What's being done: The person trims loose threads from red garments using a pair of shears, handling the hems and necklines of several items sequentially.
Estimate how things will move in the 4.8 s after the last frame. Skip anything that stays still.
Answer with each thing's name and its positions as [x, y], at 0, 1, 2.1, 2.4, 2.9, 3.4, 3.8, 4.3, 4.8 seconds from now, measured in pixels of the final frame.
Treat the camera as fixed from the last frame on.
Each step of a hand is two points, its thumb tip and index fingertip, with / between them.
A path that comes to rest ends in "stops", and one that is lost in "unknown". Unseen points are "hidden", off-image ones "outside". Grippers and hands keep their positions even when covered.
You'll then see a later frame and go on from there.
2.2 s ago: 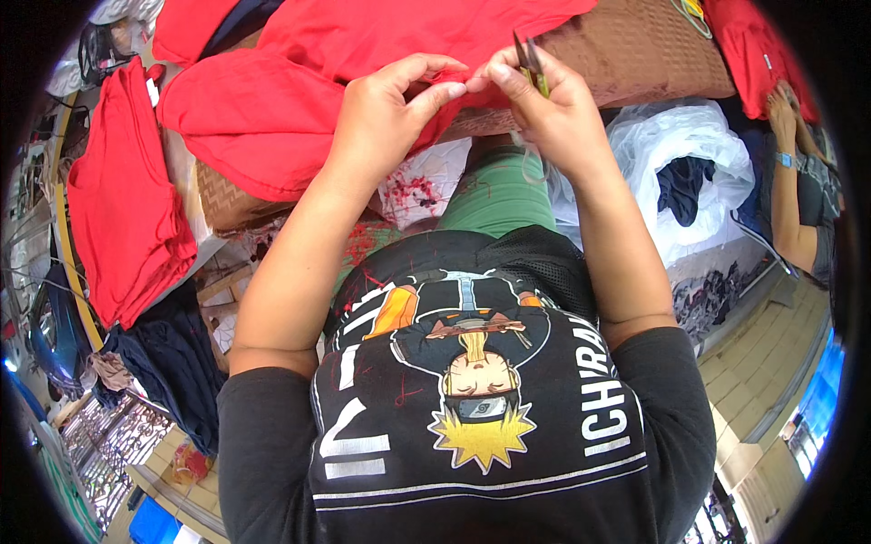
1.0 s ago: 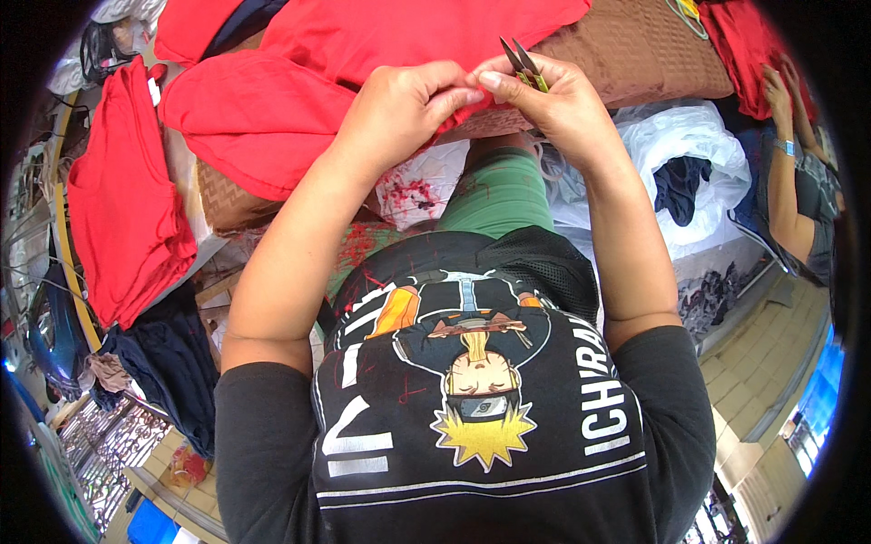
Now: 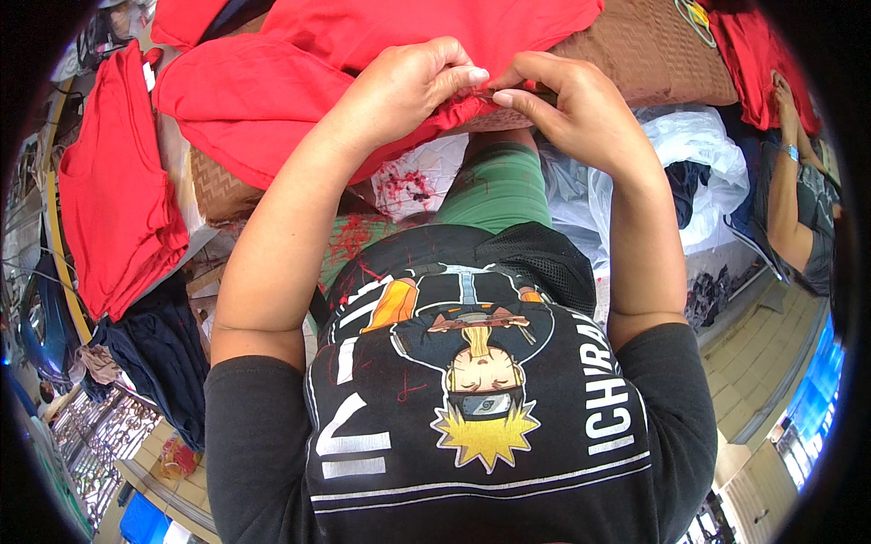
yellow-green thread snips: [514, 88] [550, 115] [525, 115] [513, 113] [500, 107] [518, 58] [517, 47] [521, 48] [532, 55]
red shirt: [367, 65] [375, 69] [376, 67] [375, 68] [372, 47] [362, 42] [365, 48] [369, 44] [365, 38]
left hand: [478, 73]/[463, 79] [471, 139]/[473, 105] [458, 113]/[462, 109] [466, 107]/[466, 94] [415, 51]/[431, 51] [445, 52]/[449, 47] [475, 91]/[465, 54] [479, 83]/[465, 49] [467, 66]/[448, 74]
right hand: [504, 99]/[509, 85] [536, 124]/[522, 96] [521, 127]/[519, 99] [511, 124]/[507, 94] [487, 109]/[472, 72] [481, 62]/[481, 58] [487, 52]/[482, 64] [484, 50]/[484, 58] [509, 61]/[517, 32]

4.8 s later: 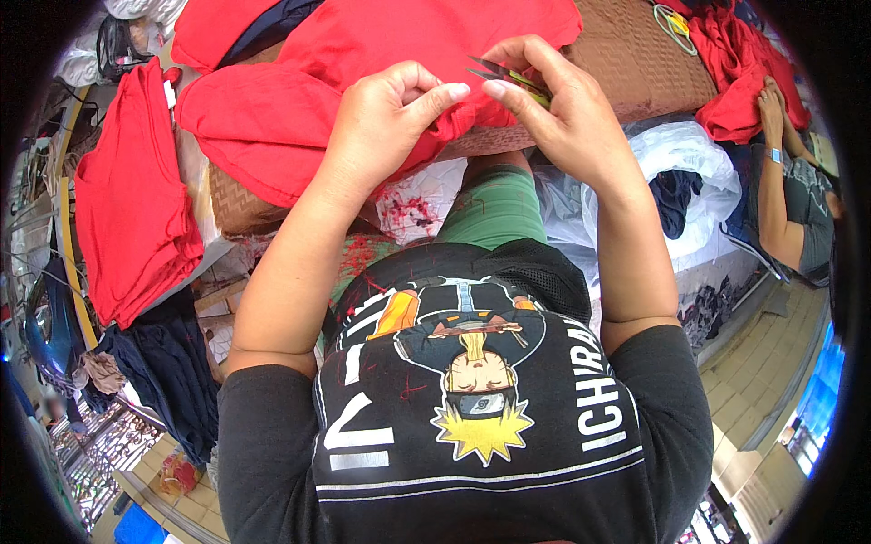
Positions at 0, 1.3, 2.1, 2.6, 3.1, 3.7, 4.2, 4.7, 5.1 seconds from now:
yellow-green thread snips: [513, 80] [540, 82] [468, 126] [495, 103] [556, 68] [494, 77] [496, 39] [475, 78] [484, 86]
red shirt: [370, 71] [391, 101] [376, 85] [413, 93] [376, 90] [344, 55] [371, 71] stops
left hand: [459, 94]/[443, 101] [305, 88]/[323, 143] [414, 125]/[405, 122] [383, 121]/[389, 139] [465, 199]/[455, 141] [413, 97]/[387, 79] [397, 118]/[418, 98] [398, 98]/[410, 87] [406, 108]/[420, 86]
right hand: [493, 87]/[500, 61] [526, 100]/[527, 69] [451, 140]/[448, 133] [487, 114]/[484, 100] [507, 90]/[512, 61] [449, 81]/[439, 71] [441, 43]/[446, 44] [465, 98]/[466, 63] [462, 103]/[463, 60]

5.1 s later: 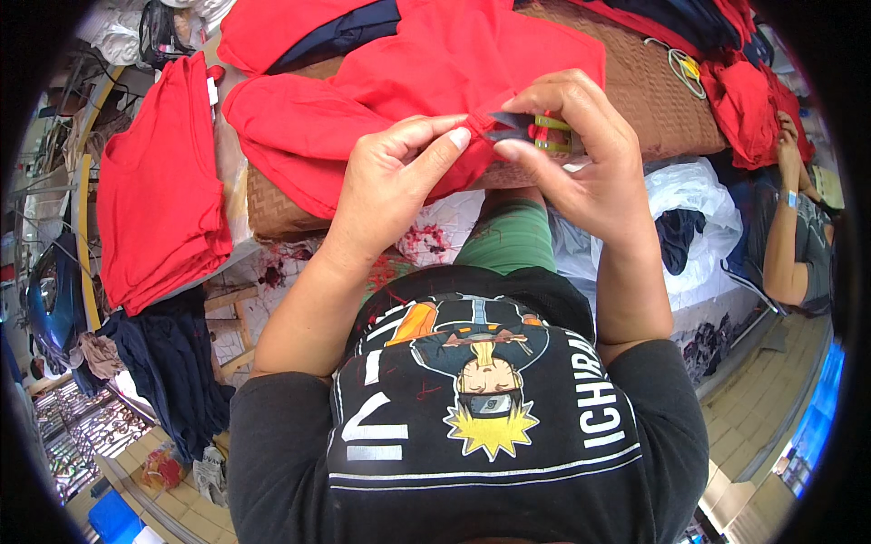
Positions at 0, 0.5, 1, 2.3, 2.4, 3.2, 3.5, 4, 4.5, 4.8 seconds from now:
yellow-green thread snips: [531, 129] [548, 124] [558, 129] [575, 116] [587, 114] [563, 139] [553, 150] [460, 139] hidden [570, 60]
red shirt: [415, 95] [417, 93] [416, 92] [439, 88] [427, 104] [357, 104] [357, 104] [352, 114] [358, 31] [376, 67]
left hand: [460, 139]/[470, 120] [463, 159]/[467, 103] [478, 146]/[477, 109] [390, 103]/[397, 100] [314, 78]/[320, 66] outside [435, 388]/[436, 386] [249, 150]/[233, 139] [114, 20]/[175, 0] [225, 108]/[259, 106]
right hand: [511, 141]/[518, 106] [501, 121]/[504, 104] [511, 130]/[529, 107] [561, 126]/[575, 96] [570, 124]/[584, 94] [700, 310]/[670, 295] [514, 171]/[501, 167] [440, 168]/[438, 150] unknown

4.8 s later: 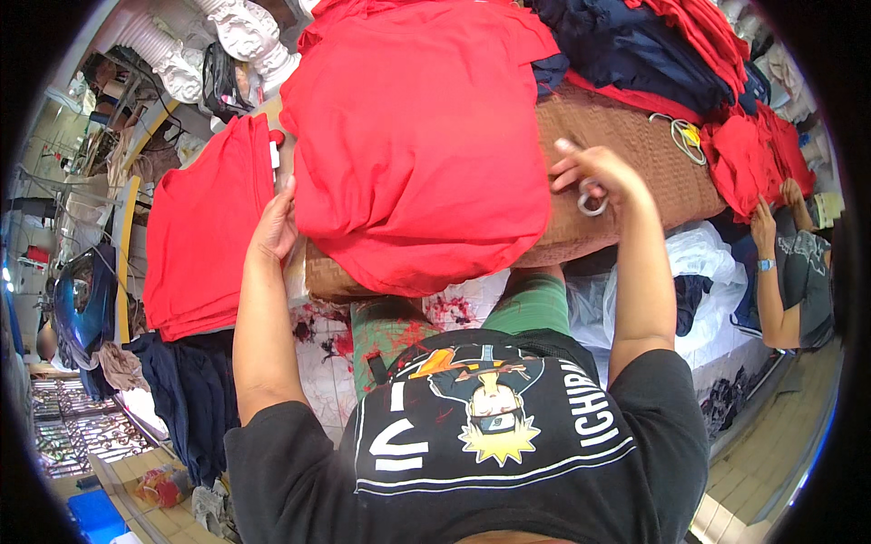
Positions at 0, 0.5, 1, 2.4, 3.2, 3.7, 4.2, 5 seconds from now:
yellow-green thread snips: [581, 154] hidden hidden [610, 145] [586, 174] [784, 145] [706, 153] [631, 166]
red shirt: [419, 156] [318, 85] [229, 108] [222, 237] stops
red shirt: [510, 20] [510, 20] [510, 20] [426, 26] [434, 143] [455, 213] [173, 60] [453, 160]
left hand: [288, 176]/[316, 179] [62, 145]/[84, 110] [34, 244]/[34, 230] [253, 82]/[254, 84] [323, 225]/[297, 216] [136, 221]/[158, 190] [118, 47]/[129, 30] [339, 202]/[333, 196]
right hand: [560, 142]/[561, 175] outside outside/[235, 4] [592, 149]/[580, 140] [561, 183]/[561, 178] [769, 150]/[744, 109] unknown

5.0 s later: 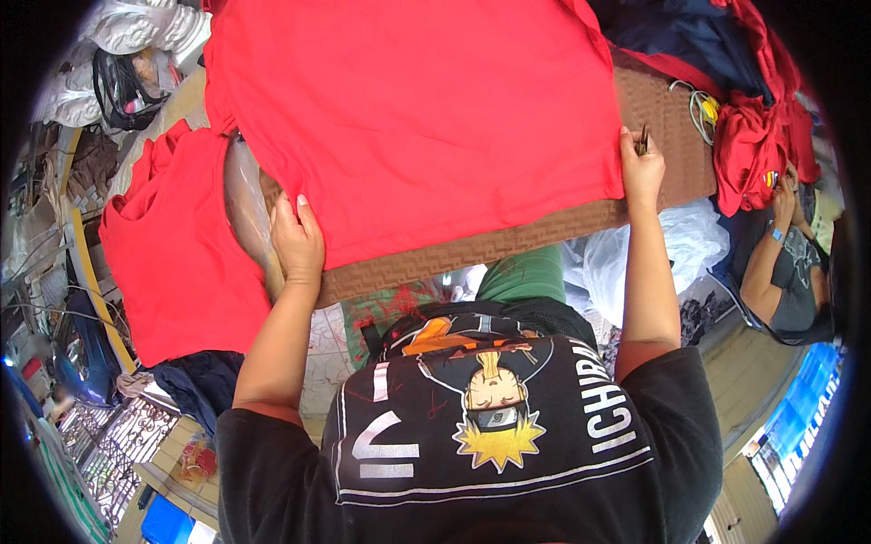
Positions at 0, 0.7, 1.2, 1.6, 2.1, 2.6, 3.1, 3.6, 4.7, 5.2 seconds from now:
yellow-green thread snips: [642, 141] [694, 144] [531, 217] [554, 224] [581, 177] [449, 194] [453, 194] [453, 194] [448, 214] [440, 221]
red shirt: [429, 116] [442, 165] [441, 192] [434, 200] [448, 216] [451, 215] [450, 221] [450, 221] [453, 201] [443, 206]
left hand: [299, 198]/[290, 187] [269, 234]/[265, 208] [414, 261]/[408, 243] [342, 250]/[337, 227] [384, 255]/[377, 243] [416, 228]/[410, 218] [415, 225]/[400, 207] [394, 238]/[401, 237] [401, 236]/[398, 225] [401, 241]/[404, 228]
right hand: [623, 129]/[626, 139] [671, 148]/[671, 135] [511, 230]/[516, 204] [530, 213]/[526, 202] [554, 172]/[562, 144] [436, 206]/[439, 180] [439, 206]/[441, 179] [437, 207]/[441, 179] [443, 223]/[438, 207] [439, 227]/[430, 213]

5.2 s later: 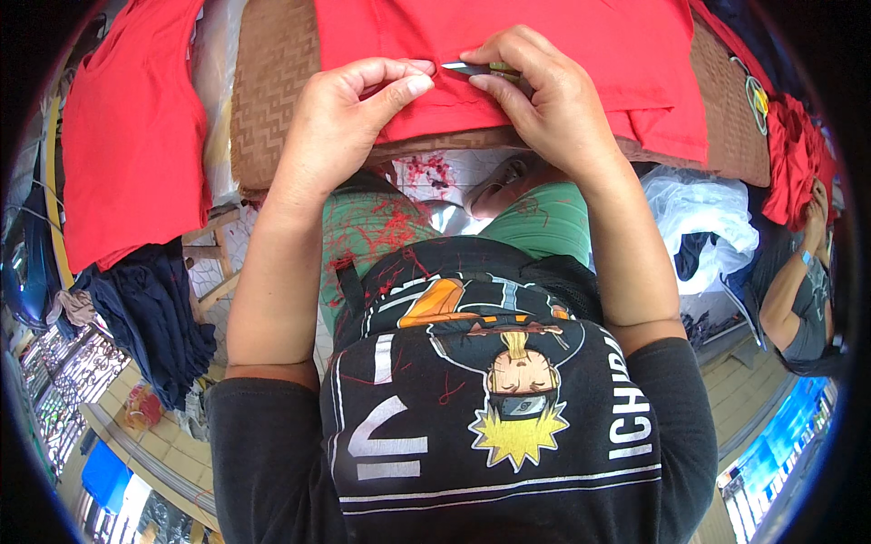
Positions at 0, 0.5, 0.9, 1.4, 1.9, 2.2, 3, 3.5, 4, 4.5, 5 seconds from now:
yellow-green thread snips: [485, 69] [543, 17] [704, 42] [441, 102] [435, 100] [422, 104] [669, 75] [618, 99] [638, 118] [641, 127] [719, 53]
red shirt: [497, 41] [500, 70] [515, 55] [506, 44] [503, 40] [499, 37] [461, 63] [462, 46] [473, 46] [465, 50] [497, 80]
left hand: [421, 82]/[426, 78] [181, 150]/[245, 187] [390, 119]/[386, 94] [393, 111]/[386, 101] [382, 100]/[383, 95] [384, 97]/[384, 105] [186, 93]/[208, 49] [182, 83]/[206, 39] [175, 77]/[206, 31] [193, 81]/[221, 39] [272, 70]/[284, 70]
right hand: [482, 78]/[472, 54] [546, 38]/[547, 11] [690, 51]/[699, 31] [440, 109]/[432, 90] [436, 110]/[426, 96] [422, 108]/[414, 92] [627, 82]/[620, 62] [585, 101]/[578, 79] [620, 129]/[617, 117] [625, 145]/[624, 130] [697, 48]/[690, 41]

